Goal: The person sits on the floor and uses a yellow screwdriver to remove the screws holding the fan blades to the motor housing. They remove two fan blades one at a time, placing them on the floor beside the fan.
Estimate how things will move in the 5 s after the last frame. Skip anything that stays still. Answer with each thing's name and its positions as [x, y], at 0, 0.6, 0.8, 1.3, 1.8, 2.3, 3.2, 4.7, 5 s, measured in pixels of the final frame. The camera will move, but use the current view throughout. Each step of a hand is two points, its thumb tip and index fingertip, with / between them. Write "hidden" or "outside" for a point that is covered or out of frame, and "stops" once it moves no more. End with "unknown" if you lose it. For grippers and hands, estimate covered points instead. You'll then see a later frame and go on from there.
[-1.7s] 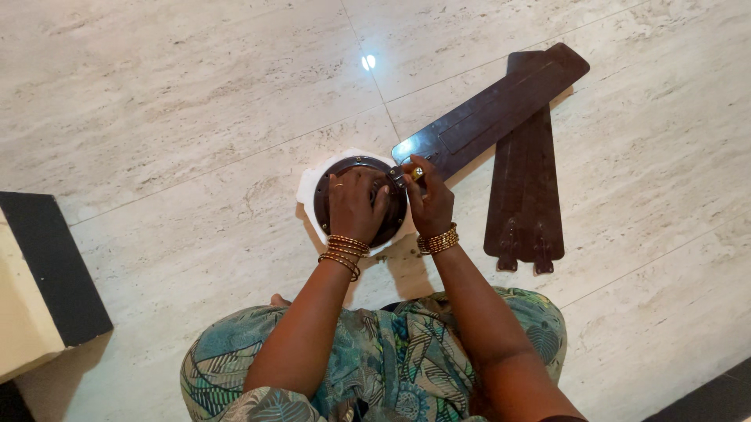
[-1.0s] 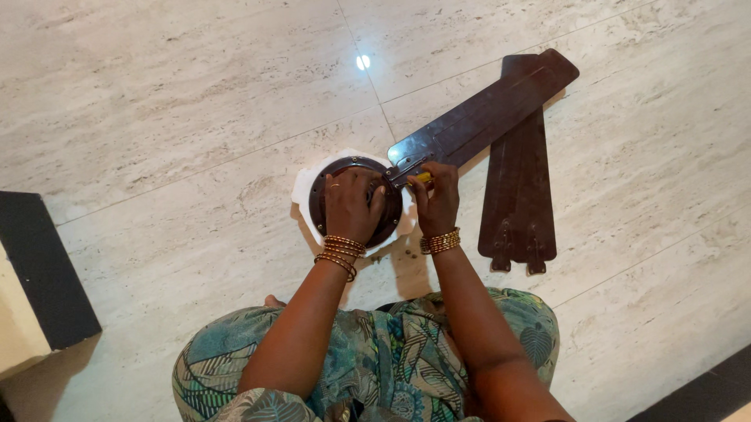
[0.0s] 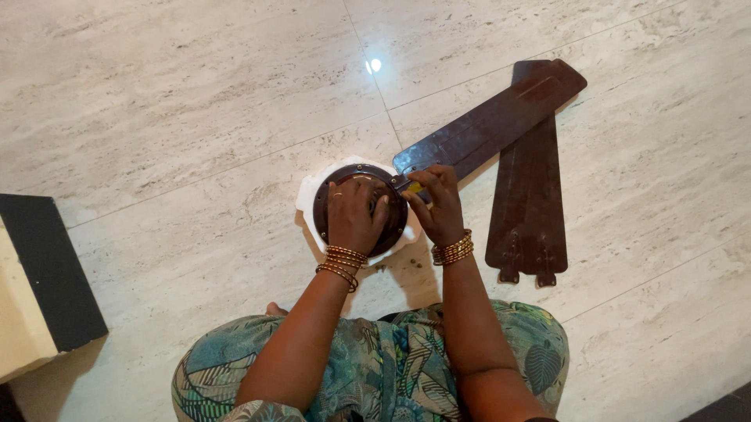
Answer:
right hand: [409, 191]/[413, 174] [417, 189]/[416, 170] [413, 194]/[405, 177] [405, 184]/[420, 167] [406, 189]/[409, 168] [414, 183]/[414, 163] [412, 184]/[408, 164] [409, 184]/[416, 170] [422, 182]/[420, 169]

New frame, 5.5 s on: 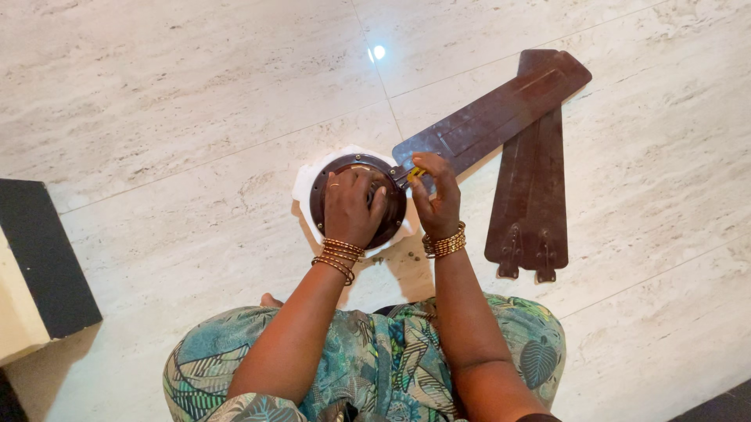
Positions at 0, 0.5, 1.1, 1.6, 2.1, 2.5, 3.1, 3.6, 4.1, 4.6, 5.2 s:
right hand: [415, 179]/[416, 164] [411, 176]/[418, 161] [421, 176]/[417, 158] [418, 173]/[421, 158] [422, 174]/[417, 157] [415, 176]/[418, 161] [419, 172]/[423, 157] [424, 174]/[424, 155] [422, 172]/[425, 155] stops

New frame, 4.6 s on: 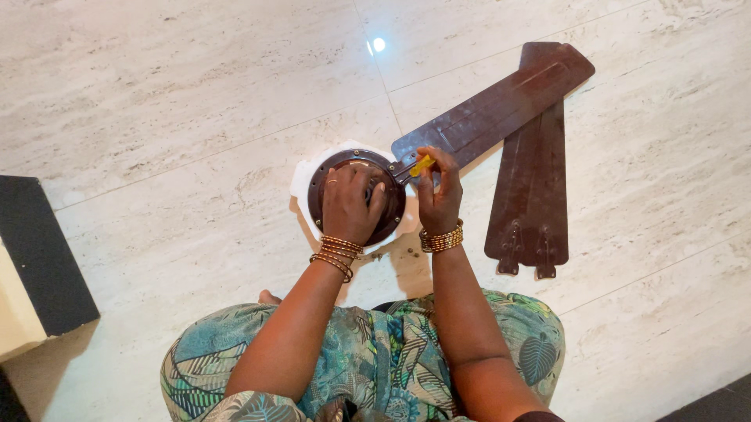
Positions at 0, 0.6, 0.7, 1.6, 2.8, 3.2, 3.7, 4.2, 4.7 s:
yellow screwdriver: [418, 168] [416, 162] [413, 162] [410, 165] [394, 162] [391, 172] [390, 176] [398, 170] [403, 167]
right hand: [424, 170]/[429, 150] [425, 168]/[429, 151] [421, 168]/[426, 151] [418, 170]/[421, 153] [402, 165]/[396, 140] [393, 175]/[387, 159] [400, 182]/[391, 161] [403, 170]/[403, 154] [403, 168]/[411, 159]

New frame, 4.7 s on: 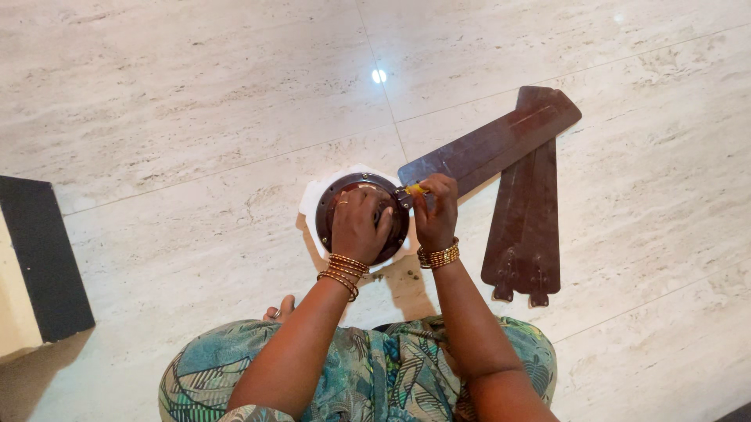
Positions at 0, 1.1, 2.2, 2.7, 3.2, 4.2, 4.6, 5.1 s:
right hand: [412, 189]/[422, 181] [420, 189]/[418, 175] [425, 192]/[426, 177] [418, 190]/[422, 181] [417, 189]/[423, 171] [418, 192]/[427, 180] stops

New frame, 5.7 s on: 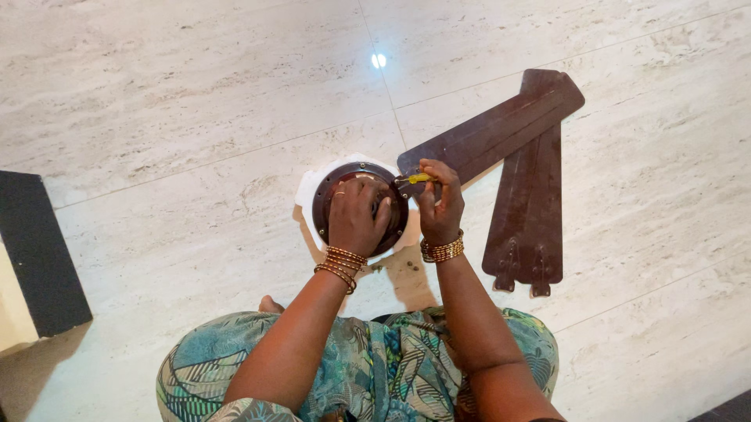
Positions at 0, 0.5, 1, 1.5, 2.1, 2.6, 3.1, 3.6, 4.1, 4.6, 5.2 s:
left hand: [388, 201]/[383, 187] [388, 200]/[384, 188] [388, 200]/[384, 187] [388, 200]/[384, 186] [388, 200]/[384, 188] [388, 199]/[383, 187] [388, 201]/[378, 175] [379, 222]/[378, 183] stops

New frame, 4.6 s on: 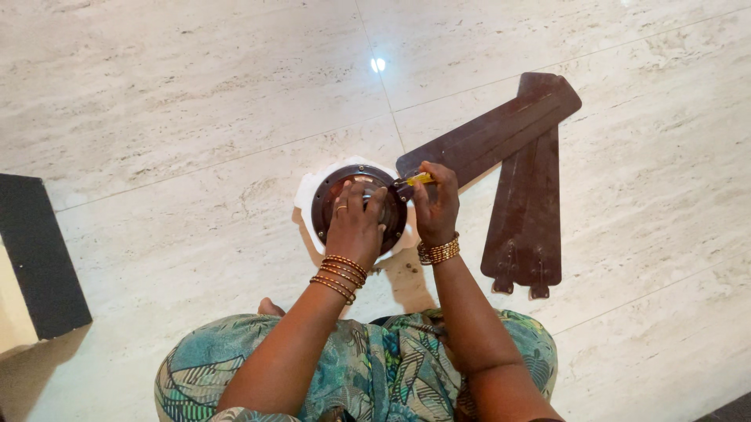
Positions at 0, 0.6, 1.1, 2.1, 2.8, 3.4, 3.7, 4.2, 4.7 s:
yellow screwdriver: [417, 178] [417, 177] [444, 180] [439, 185] [418, 164] [439, 219] [434, 218] [431, 221] [443, 208]
left hand: [381, 227]/[382, 189] [379, 227]/[381, 189] [380, 226]/[381, 187] [368, 289]/[358, 240] [318, 206]/[310, 185] [328, 203]/[323, 187] [329, 204]/[324, 188] [333, 206]/[328, 190] [337, 208]/[333, 193]
right hand: [422, 181]/[425, 165] [427, 181]/[428, 163] [442, 174]/[447, 160] [438, 186]/[439, 177] [408, 164]/[418, 162] [437, 225]/[439, 220] [435, 222]/[438, 212] [426, 222]/[432, 215] [460, 179]/[467, 166]

